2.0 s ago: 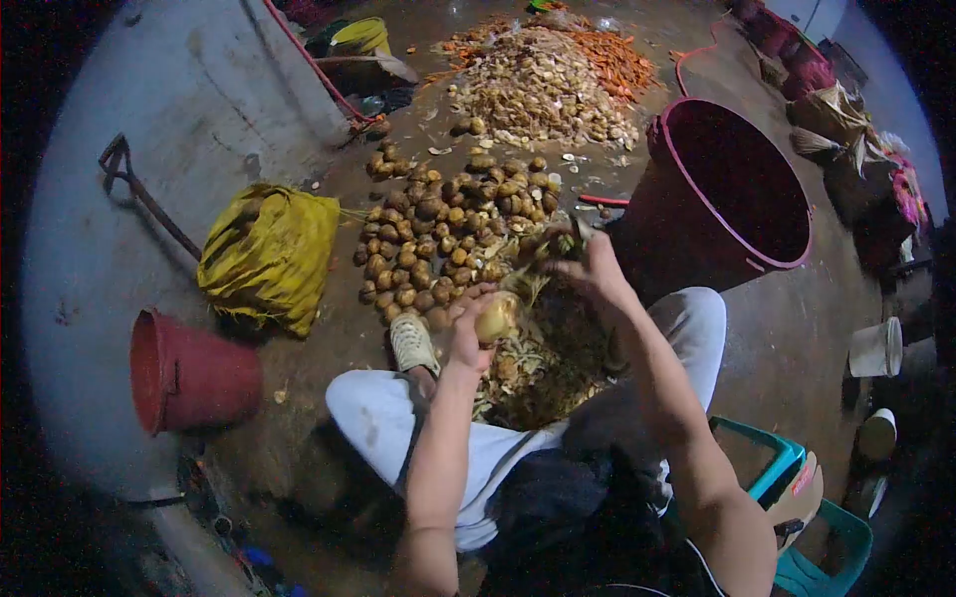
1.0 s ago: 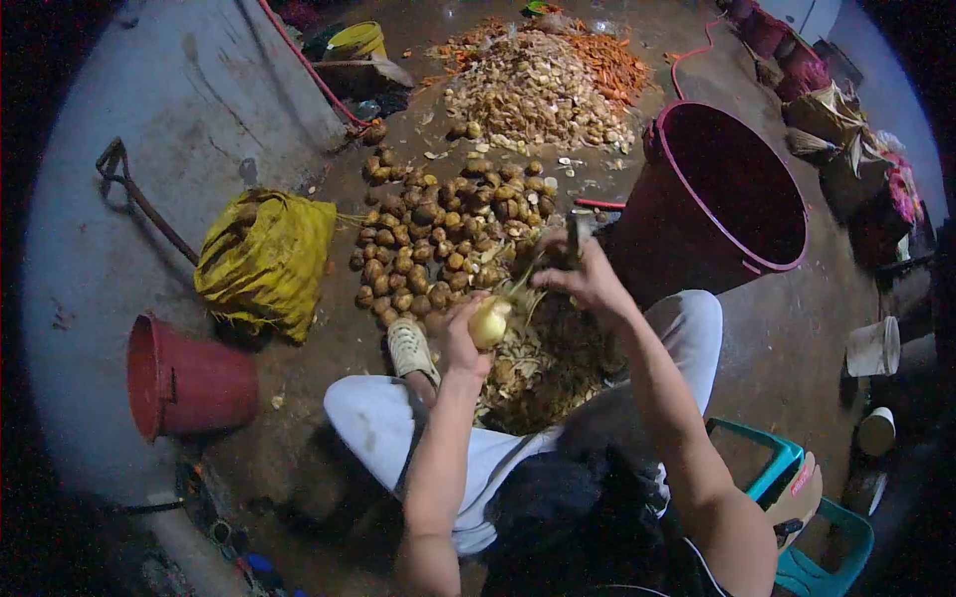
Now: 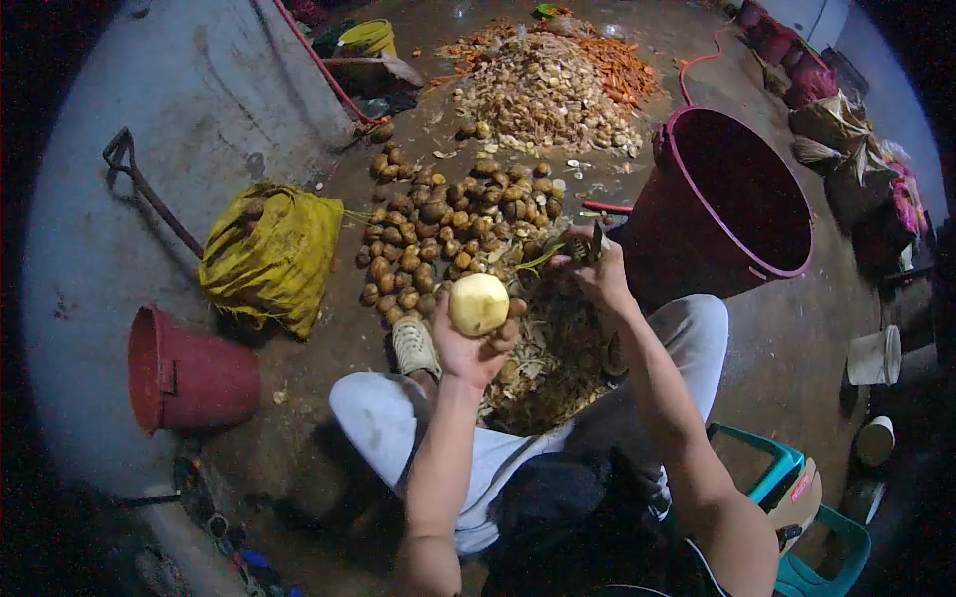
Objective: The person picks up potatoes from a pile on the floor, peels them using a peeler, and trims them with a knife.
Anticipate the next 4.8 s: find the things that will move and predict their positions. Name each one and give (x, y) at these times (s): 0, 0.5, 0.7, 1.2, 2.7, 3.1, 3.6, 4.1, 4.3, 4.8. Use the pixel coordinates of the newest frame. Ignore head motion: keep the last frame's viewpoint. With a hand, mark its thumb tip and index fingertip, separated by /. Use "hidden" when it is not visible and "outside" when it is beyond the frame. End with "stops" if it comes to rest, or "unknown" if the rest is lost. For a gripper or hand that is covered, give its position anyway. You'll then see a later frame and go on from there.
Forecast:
large potato: (478, 304) (480, 301) (493, 303) (513, 315) (505, 300) (499, 295) (505, 305) (495, 304) stops
Y-shaped peeler: (541, 263) (546, 281) (552, 283) (548, 293) (553, 270) (546, 274) (544, 277) (543, 283) (548, 270) (527, 297)
left hand: (443, 292)/(492, 285) (471, 316)/(475, 274) (498, 327)/(485, 277) (510, 344)/(506, 288) (486, 323)/(497, 281) (475, 317)/(492, 285) (489, 331)/(496, 293) (483, 333)/(491, 276) (484, 336)/(487, 278) (482, 326)/(486, 278)
right hand: (557, 258)/(568, 238) (577, 262)/(571, 244) (576, 263)/(566, 246) (567, 268)/(557, 252) (567, 242)/(570, 236) (568, 243)/(569, 242) (566, 248)/(566, 242) (565, 250)/(563, 243) (568, 246)/(567, 243) (562, 260)/(561, 247)

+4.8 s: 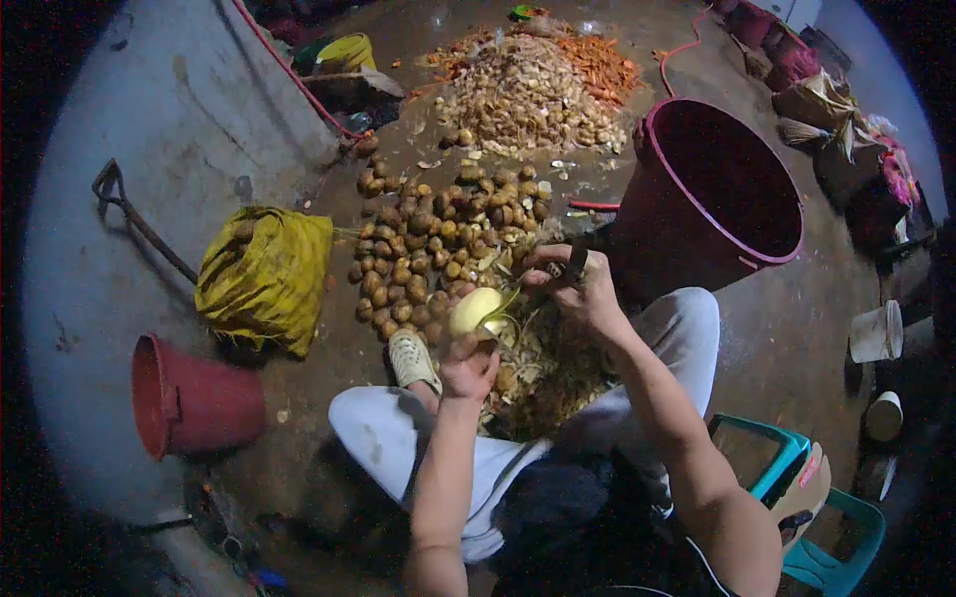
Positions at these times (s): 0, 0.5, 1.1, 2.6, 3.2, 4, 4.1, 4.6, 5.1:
large potato: (476, 313) (477, 313) (478, 318) (494, 317) (458, 314) (456, 310) (469, 309) (711, 189) hidden
Y-shaped peeler: (509, 306) (538, 275) (534, 275) (531, 281) (533, 312) hidden hidden hidden hidden
small knife with green handle: (577, 261) (595, 229) (604, 236) (596, 243) (563, 253) (544, 280) (549, 289) hidden hidden
left hand: (465, 338)/(469, 290) (443, 338)/(469, 293) (485, 339)/(470, 294) (479, 345)/(488, 302) (449, 337)/(451, 288) (433, 308)/(466, 293) (462, 301)/(475, 293) (718, 210)/(701, 167) (695, 210)/(686, 189)
right hand: (543, 266)/(541, 253) (545, 253)/(547, 241) (565, 244)/(567, 234) (551, 257)/(557, 243) (562, 280)/(559, 266) (567, 299)/(567, 292) (572, 303)/(573, 298) (580, 332)/(576, 317) (570, 326)/(566, 314)

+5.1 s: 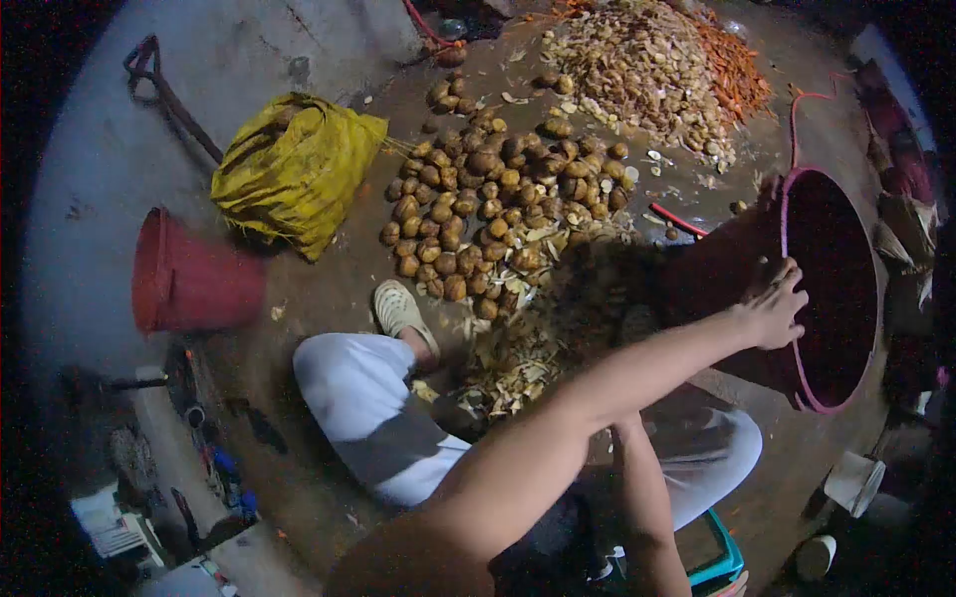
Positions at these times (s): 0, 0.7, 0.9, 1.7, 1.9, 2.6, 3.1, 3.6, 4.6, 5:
potato: hidden hidden (406, 271) (507, 232) (513, 311) (497, 358) (514, 383) (513, 386) (518, 371) (510, 370)
Y-shaped peeler: hidden hidden hidden hidden hidden hidden (559, 372) (566, 354) (579, 337) (586, 335)
small knife with green handle: hidden hidden hidden (574, 308) (543, 352) (564, 310) (650, 331) (659, 324) (664, 318) (681, 317)
left hand: (787, 323)/(791, 292) (414, 261)/(404, 260) (418, 265)/(407, 262) (471, 244)/(515, 210) (493, 336)/(519, 276) (484, 386)/(488, 312) (510, 413)/(520, 347) (494, 418)/(518, 352) (493, 390)/(515, 342) (484, 388)/(516, 339)
right hand: (595, 367)/(597, 348) (555, 371)/(562, 365) (549, 370)/(557, 362) (581, 343)/(588, 310) (570, 370)/(563, 339) (582, 341)/(583, 321) (586, 349)/(605, 329) (595, 344)/(613, 316) (600, 333)/(622, 314) (606, 324)/(626, 308)

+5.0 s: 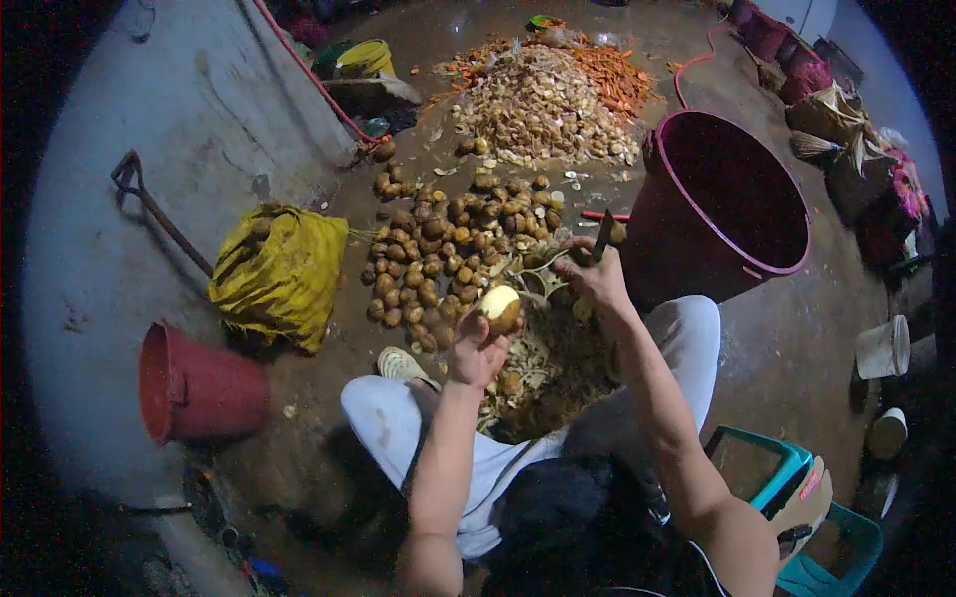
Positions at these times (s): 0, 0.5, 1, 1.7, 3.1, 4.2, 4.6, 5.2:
potato: (499, 309) (502, 312) (502, 312) (497, 311) (508, 312) (516, 322) (518, 328) (508, 318)
Y-shaped peeler: (545, 279) (548, 282) (541, 284) (543, 285) (529, 295) (532, 302) (544, 284) (541, 285)
left hand: (484, 321)/(497, 293) (482, 333)/(496, 293) (485, 333)/(486, 300) (477, 328)/(487, 291) (499, 336)/(491, 296) (504, 344)/(508, 295) (515, 355)/(516, 303) (501, 343)/(503, 296)

